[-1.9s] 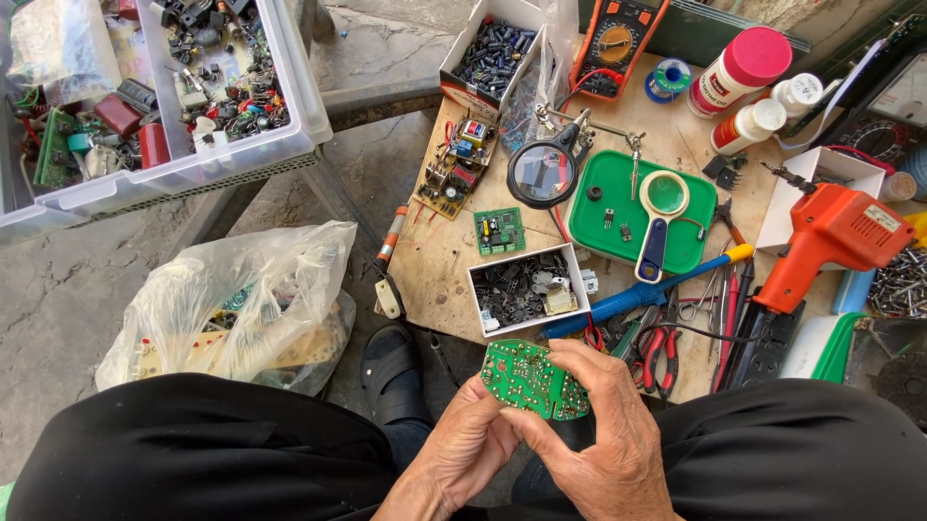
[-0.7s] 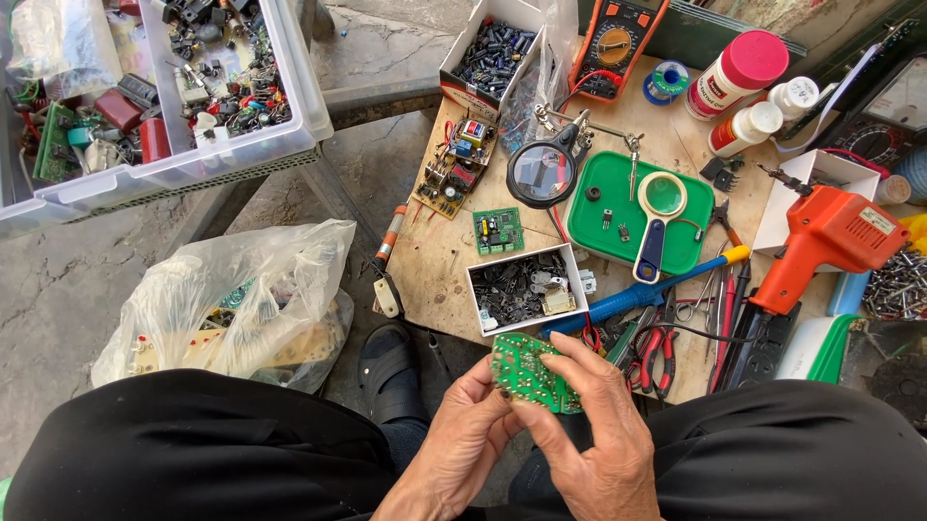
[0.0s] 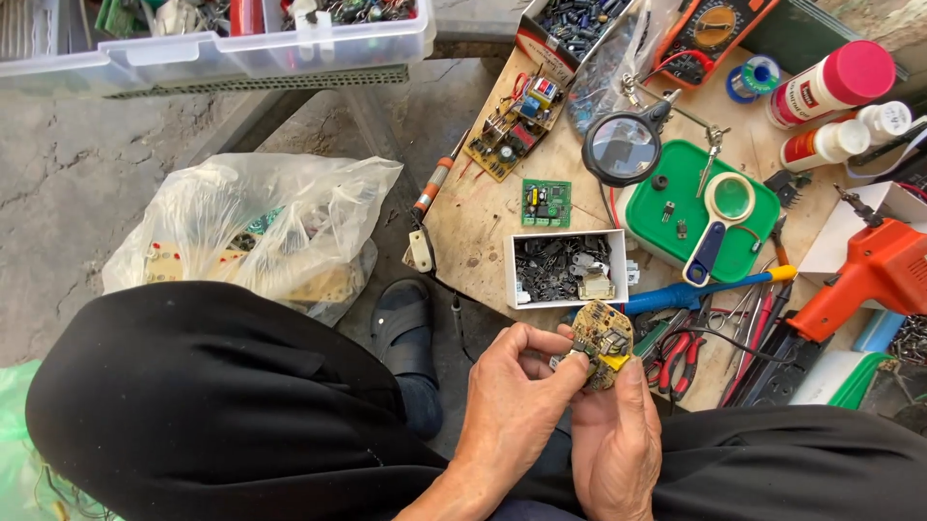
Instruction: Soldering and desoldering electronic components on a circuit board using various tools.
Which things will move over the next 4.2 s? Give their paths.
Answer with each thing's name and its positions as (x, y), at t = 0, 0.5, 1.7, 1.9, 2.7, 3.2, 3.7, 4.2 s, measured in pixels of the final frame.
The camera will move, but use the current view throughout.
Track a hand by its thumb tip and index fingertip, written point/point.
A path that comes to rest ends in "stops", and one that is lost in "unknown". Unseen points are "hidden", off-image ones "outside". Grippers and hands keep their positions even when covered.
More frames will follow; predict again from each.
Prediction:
oval green circuit board: (600, 344) (575, 361) (582, 353) (576, 359) (577, 373) (600, 360) (572, 370) (563, 360)
small black electronic component: hidden hidden (621, 218) (657, 220) (706, 236) (736, 246) stops
left hand: (578, 367)/(567, 363) (548, 375)/(549, 350) (609, 226)/(612, 224) (644, 225)/(643, 226) (722, 245)/(720, 251) (594, 308)/(592, 337) (553, 336)/(557, 348) (548, 321)/(548, 347)
right hand: (631, 366)/(591, 328) (598, 369)/(574, 353) (614, 366)/(602, 349) (604, 373)/(593, 355) (601, 386)/(586, 367) (618, 368)/(598, 351) (592, 365)/(577, 357) (584, 360)/(570, 351)

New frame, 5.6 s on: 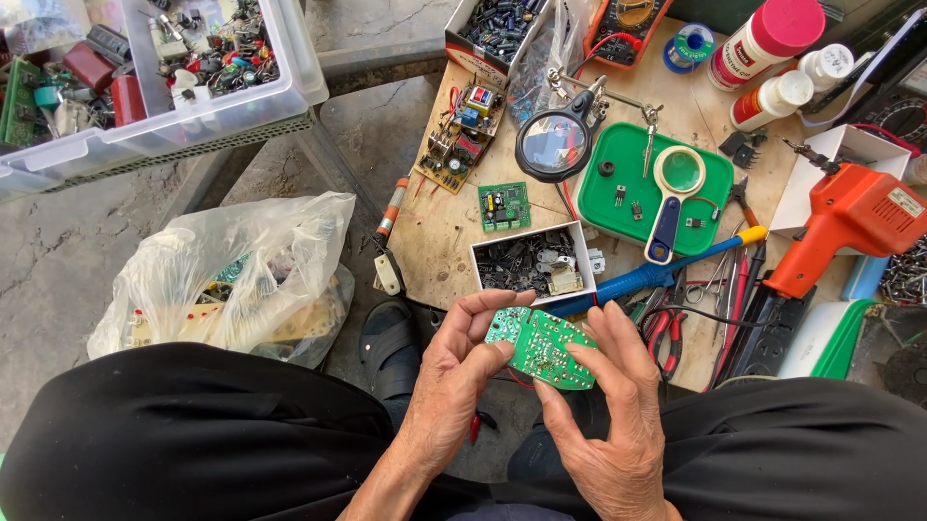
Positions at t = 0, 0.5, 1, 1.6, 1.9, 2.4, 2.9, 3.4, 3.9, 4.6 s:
oval green circuit board: (542, 347) (537, 348) (536, 347) (539, 346) (541, 345) (540, 346) (535, 350) (619, 320) outside (893, 287)
left hand: (503, 353)/(514, 300) (497, 358)/(513, 297) (497, 355)/(515, 297) (505, 352)/(517, 294) (522, 372)/(519, 293) (524, 367)/(520, 297) (526, 365)/(515, 304) (602, 332)/(584, 268) (667, 267)/(660, 244) (640, 302)/(635, 291)
right hand: (540, 389)/(577, 342) (536, 394)/(576, 328) (534, 392)/(571, 326) (536, 387)/(569, 326) (540, 387)/(568, 325) (537, 388)/(566, 328) (538, 384)/(564, 334) (617, 366)/(667, 305) outside outside/(923, 287)

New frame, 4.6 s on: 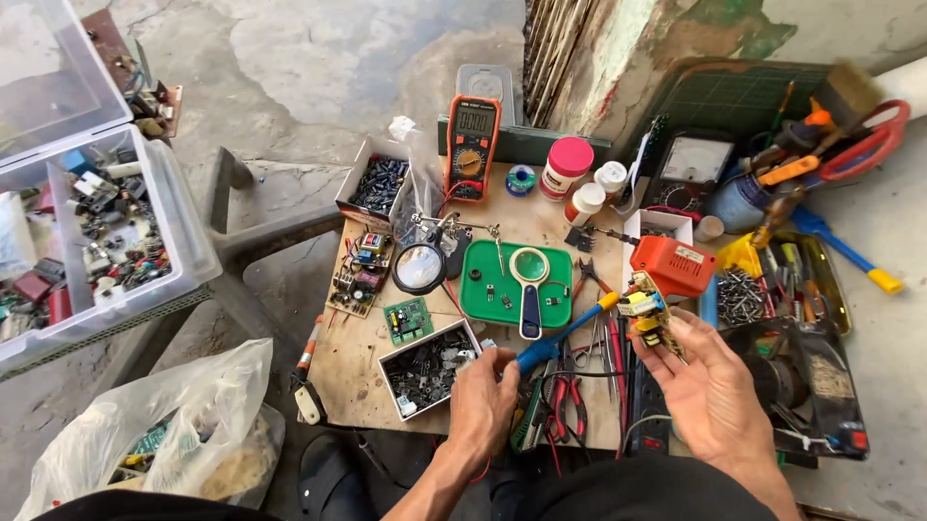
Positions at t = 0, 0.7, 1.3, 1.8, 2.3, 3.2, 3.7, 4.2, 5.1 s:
oval green circuit board: (649, 314) (626, 316) (786, 362) (730, 414) (732, 350) (613, 332) (612, 334) (602, 285) (530, 274)
handheld magnifying glass: (529, 288) (534, 289) (627, 196) (639, 225) stops
small silver metal heat sink: (488, 346) (488, 346) (488, 346) (488, 346) (488, 346) (488, 346) (508, 318) (529, 290) hidden
left hand: (512, 368)/(512, 360) (533, 330)/(538, 338) (587, 220)/(576, 224) (612, 206)/(599, 214) (505, 182)/(511, 180) (429, 362)/(423, 339) (482, 368)/(481, 353) (530, 301)/(519, 282) (496, 341)/(484, 308)
right hand: (682, 331)/(669, 310) (659, 335)/(649, 314) (822, 400)/(804, 366) (758, 457)/(760, 426) (765, 391)/(761, 359) (644, 364)/(652, 339) (639, 363)/(648, 339) (616, 317)/(630, 298) (522, 297)/(542, 273)

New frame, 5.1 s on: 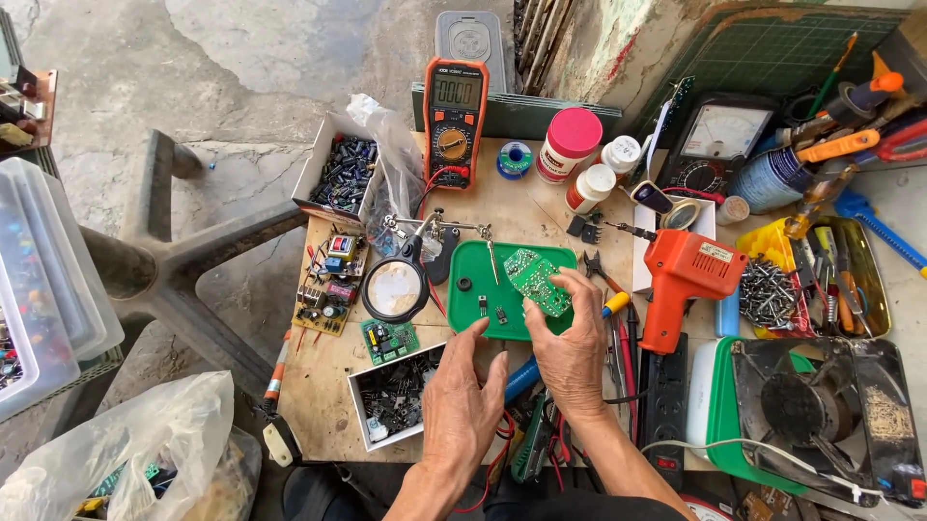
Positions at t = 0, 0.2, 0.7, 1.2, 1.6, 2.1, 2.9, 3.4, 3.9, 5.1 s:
left hand: (501, 365)/(485, 324) (500, 366)/(484, 324) (509, 378)/(489, 337) (511, 389)/(495, 345) (515, 403)/(501, 359) (513, 404)/(499, 362) (511, 402)/(498, 362) (513, 404)/(499, 364) (512, 404)/(500, 365) (499, 422)/(487, 382)
right hand: (529, 308)/(553, 281) (530, 307)/(553, 282) (530, 309)/(553, 283) (529, 313)/(550, 282) (527, 311)/(550, 281) (526, 313)/(548, 281) (524, 311)/(548, 280) (527, 311)/(547, 286) (536, 315)/(541, 301) (561, 315)/(563, 289)

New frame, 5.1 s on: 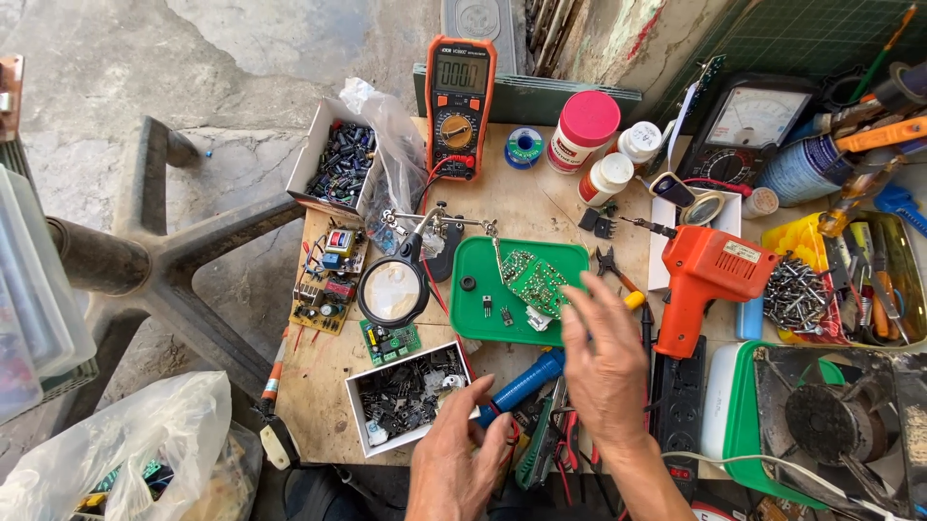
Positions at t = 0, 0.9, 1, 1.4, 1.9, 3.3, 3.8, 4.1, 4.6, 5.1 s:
blue desoldering pump with yellow cap: (547, 368) (562, 360) (567, 366) (694, 424) outside (509, 496) (505, 475) outside (580, 463) (177, 362)
left hand: (501, 427)/(488, 385) (540, 382)/(531, 359) (547, 385)/(537, 361) (674, 457)/(670, 384) outside (396, 361)/(429, 359) (427, 357)/(457, 361) (429, 371)/(449, 377) (491, 482)/(443, 401) (286, 343)/(248, 226)
right hand: (567, 318)/(570, 290) (722, 417)/(739, 376) (740, 421)/(753, 383) (894, 458)/(830, 414) outside/(853, 443) (535, 487)/(519, 462) (510, 485)/(489, 471) (574, 513)/(518, 501) (531, 486)/(572, 404) (715, 298)/(750, 296)

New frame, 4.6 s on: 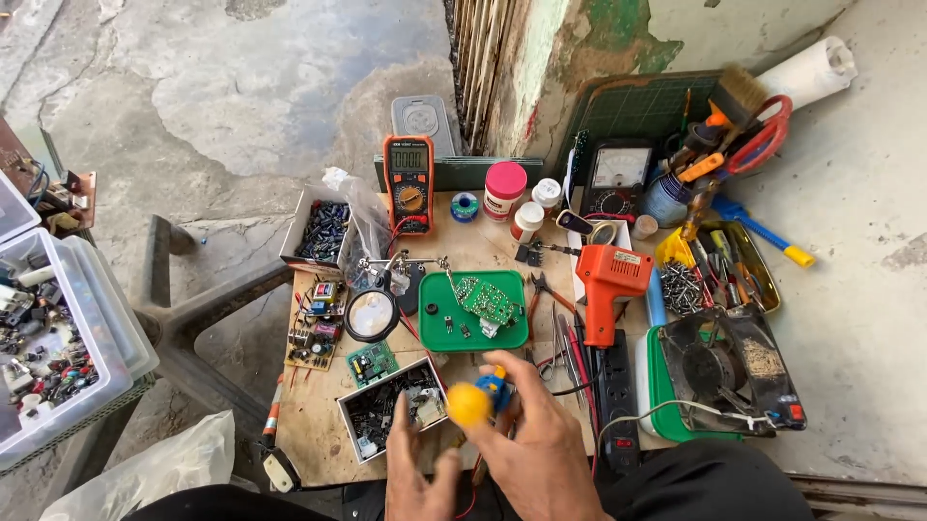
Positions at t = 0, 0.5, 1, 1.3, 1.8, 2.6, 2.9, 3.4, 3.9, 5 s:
blue desoldering pump with yellow cap: (490, 391) (236, 302) (308, 247) (263, 260) (212, 290) (207, 293) (208, 296) (223, 297) (359, 272) (380, 266)
orange soldering gun: (610, 279) (602, 272) (605, 269) (644, 257) (652, 291) (641, 290) (640, 293) (665, 296) (612, 359) (567, 390)
left hand: (448, 459)/(405, 402) (292, 295)/(267, 240) (343, 222)/(356, 208) (298, 233)/(311, 225) (241, 249)/(249, 242) (239, 258)/(241, 249) (244, 262)/(250, 248) (265, 265)/(255, 251) (371, 247)/(368, 240) (355, 254)/(382, 245)
right hand: (466, 428)/(488, 363) (601, 296)/(630, 294) (578, 298)/(587, 303) (606, 291)/(614, 291) (617, 308)/(616, 327) (607, 305)/(608, 331) (605, 310)/(609, 329) (626, 308)/(625, 324) (568, 363)/(563, 374) (517, 411)/(520, 404)

